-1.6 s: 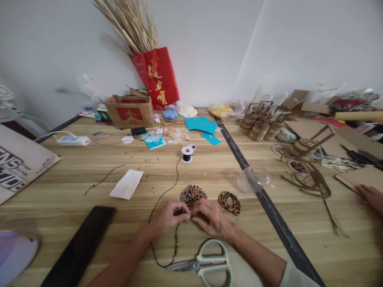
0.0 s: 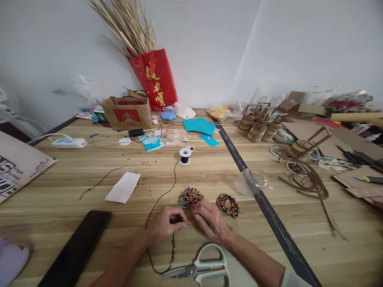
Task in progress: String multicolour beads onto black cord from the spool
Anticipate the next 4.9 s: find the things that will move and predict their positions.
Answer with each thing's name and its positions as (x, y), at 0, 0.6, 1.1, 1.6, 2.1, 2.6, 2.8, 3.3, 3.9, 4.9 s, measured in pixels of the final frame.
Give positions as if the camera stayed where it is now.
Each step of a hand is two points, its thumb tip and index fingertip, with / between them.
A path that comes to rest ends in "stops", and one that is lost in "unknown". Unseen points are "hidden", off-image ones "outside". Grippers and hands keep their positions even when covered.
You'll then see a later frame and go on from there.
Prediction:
black cord with strung beads: (173, 250) (173, 253) (174, 249) (174, 249) (174, 249) (174, 249) (174, 249) (169, 246) (155, 248) (156, 233)
left hand: (185, 225)/(184, 226) (183, 222)/(184, 228) (183, 206)/(187, 203) (188, 202)/(192, 188) (188, 202)/(192, 188) (185, 198)/(189, 198) (179, 209)/(184, 208) (172, 215)/(172, 224) (175, 208)/(172, 212) (157, 220)/(157, 223)
right hand: (197, 216)/(192, 219) (207, 196)/(199, 191) (200, 195)/(195, 186) (189, 196)/(184, 185) (189, 195)/(185, 184) (193, 192)/(188, 185) (194, 191)/(189, 186) (195, 191)/(190, 186) (158, 261)/(161, 251) (162, 240)/(163, 238)

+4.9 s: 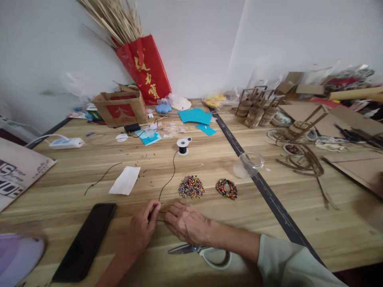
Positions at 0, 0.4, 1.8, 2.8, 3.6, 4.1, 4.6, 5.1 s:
black cord with strung beads: (160, 218) (160, 216) (159, 236) (156, 238) (145, 237) stops
left hand: (159, 206)/(160, 210) (157, 206)/(158, 208) (177, 202)/(177, 207) (184, 204)/(182, 209) (188, 211)/(191, 213) (187, 208)/(189, 210) stops
right hand: (166, 224)/(167, 222) (170, 223)/(171, 221) (174, 226)/(169, 222) (173, 233)/(168, 226) (194, 194)/(191, 195) (193, 193)/(191, 195) (193, 193)/(191, 196) (193, 200)/(191, 203)

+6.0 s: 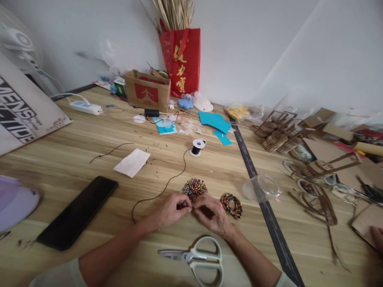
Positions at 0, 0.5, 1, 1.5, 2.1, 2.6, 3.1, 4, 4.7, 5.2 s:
black cord with strung beads: (135, 222) (135, 223) (135, 223) (135, 223) (158, 229) (160, 227) (161, 228) (159, 229) (161, 227) (162, 228)
left hand: (188, 211)/(190, 213) (188, 210)/(189, 212) (187, 211)/(189, 213) (188, 211)/(189, 213) (185, 218)/(190, 215) (184, 214)/(187, 212) (186, 212)/(186, 214) (187, 215)/(187, 215) (191, 217)/(186, 212) (192, 216)/(185, 214)
right hand: (195, 210)/(194, 211) (195, 210)/(193, 211) (195, 210)/(193, 212) (194, 210)/(192, 212) (195, 212)/(195, 216) (196, 213)/(197, 218) (195, 214)/(194, 218) (194, 216)/(192, 220) stops

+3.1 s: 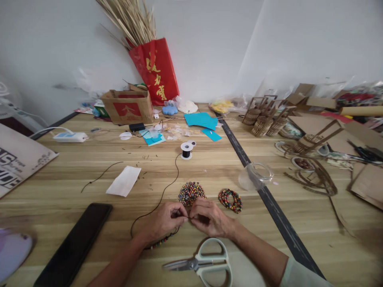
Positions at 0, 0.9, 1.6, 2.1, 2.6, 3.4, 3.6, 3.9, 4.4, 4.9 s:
left hand: (185, 220)/(185, 221) (186, 222)/(186, 222) (189, 223)/(184, 220) (189, 223)/(183, 222) (187, 220)/(182, 220) (181, 213)/(180, 215) stops
right hand: (191, 220)/(191, 224) (191, 222)/(191, 226) (191, 222)/(187, 224) (190, 223)/(188, 225) (198, 204)/(193, 204) (189, 210)/(188, 212) (191, 207)/(189, 211) (193, 206)/(190, 209) (194, 204)/(189, 205) (190, 203)/(184, 201)

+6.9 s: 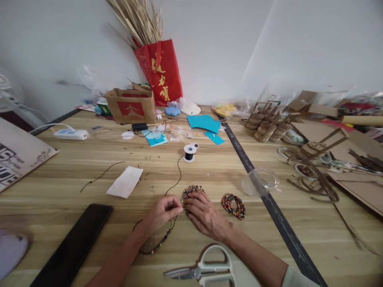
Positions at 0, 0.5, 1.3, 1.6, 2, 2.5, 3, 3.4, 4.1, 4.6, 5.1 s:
left hand: (184, 209)/(178, 211) (185, 209)/(178, 211) (185, 209)/(179, 211) (185, 209)/(179, 211) (184, 210)/(180, 213) (185, 211)/(180, 213) (185, 211)/(181, 213) (185, 211)/(180, 213) (187, 214)/(182, 216) (186, 214)/(183, 217) (184, 216)/(183, 219)
right hand: (189, 215)/(182, 211) (194, 212)/(186, 212) (192, 213)/(188, 215) (190, 214)/(188, 216) (189, 215)/(188, 217) (188, 215)/(188, 217) (188, 215)/(184, 215) (189, 215)/(188, 216) stops

